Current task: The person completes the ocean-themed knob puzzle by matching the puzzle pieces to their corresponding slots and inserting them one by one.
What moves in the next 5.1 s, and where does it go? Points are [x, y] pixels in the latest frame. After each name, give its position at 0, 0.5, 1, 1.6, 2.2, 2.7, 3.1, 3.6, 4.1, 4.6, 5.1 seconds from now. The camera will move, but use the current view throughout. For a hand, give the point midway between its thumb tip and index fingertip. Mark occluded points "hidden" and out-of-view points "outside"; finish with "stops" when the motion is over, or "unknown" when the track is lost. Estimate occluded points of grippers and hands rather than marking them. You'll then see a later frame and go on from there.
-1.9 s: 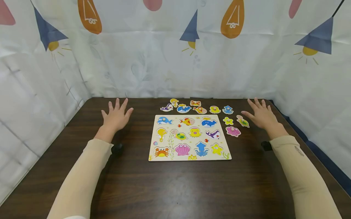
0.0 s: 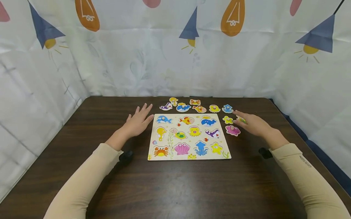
pink seashell puzzle piece: [233, 130] [233, 130] [233, 130] [232, 130] [232, 130] [232, 130] [232, 130] [232, 129] [228, 131] [221, 134] [212, 137]
right hand: [229, 118] [228, 122] [228, 129] [228, 129] [227, 129] [228, 129] [228, 130] [227, 128] [224, 131] [217, 133] [208, 137]

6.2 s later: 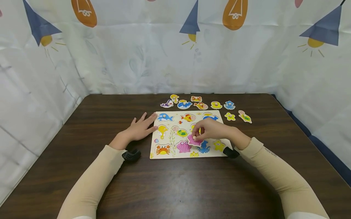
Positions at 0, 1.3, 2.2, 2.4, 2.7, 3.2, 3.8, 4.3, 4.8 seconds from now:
pink seashell puzzle piece: [195, 141] [185, 147] stops
right hand: [189, 140] [179, 148] [177, 148] [177, 148] [177, 147] [186, 136] [210, 119] [230, 106] [239, 106]

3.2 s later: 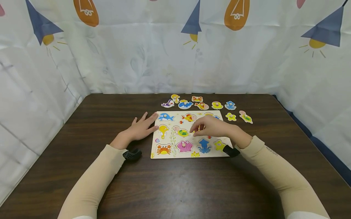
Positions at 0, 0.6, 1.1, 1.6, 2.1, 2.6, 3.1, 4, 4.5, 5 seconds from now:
green turtle puzzle piece: [246, 117] [246, 117] [246, 117] [246, 117] [246, 117] [246, 117] [246, 117] [247, 113] [242, 114] [233, 115]
right hand: [187, 136] [211, 119] [231, 106] [240, 106] [243, 111] [241, 115] [240, 116] [242, 114] [237, 114] [227, 115]

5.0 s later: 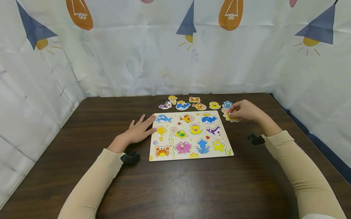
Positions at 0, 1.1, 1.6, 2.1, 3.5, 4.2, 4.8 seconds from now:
green turtle puzzle piece: [230, 116] [209, 120] [200, 122] [189, 126] [179, 133] stops
right hand: [225, 115] [205, 122] [194, 124] [184, 127] [173, 134] [172, 135] [172, 132]

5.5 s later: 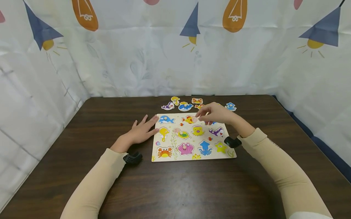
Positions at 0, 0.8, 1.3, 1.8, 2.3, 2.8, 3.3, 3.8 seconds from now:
right hand: [193, 119] [221, 110] [228, 114] [229, 118] [228, 118] [228, 118] [228, 118] [225, 121]

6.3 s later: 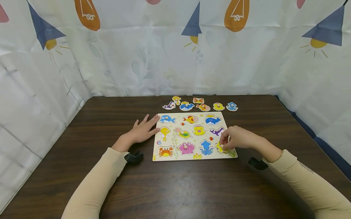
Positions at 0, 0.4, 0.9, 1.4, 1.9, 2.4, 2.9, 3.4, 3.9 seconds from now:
right hand: [217, 149] [218, 149] [217, 149] [217, 149] [220, 139] [222, 116] [221, 104] [229, 102] [231, 105]

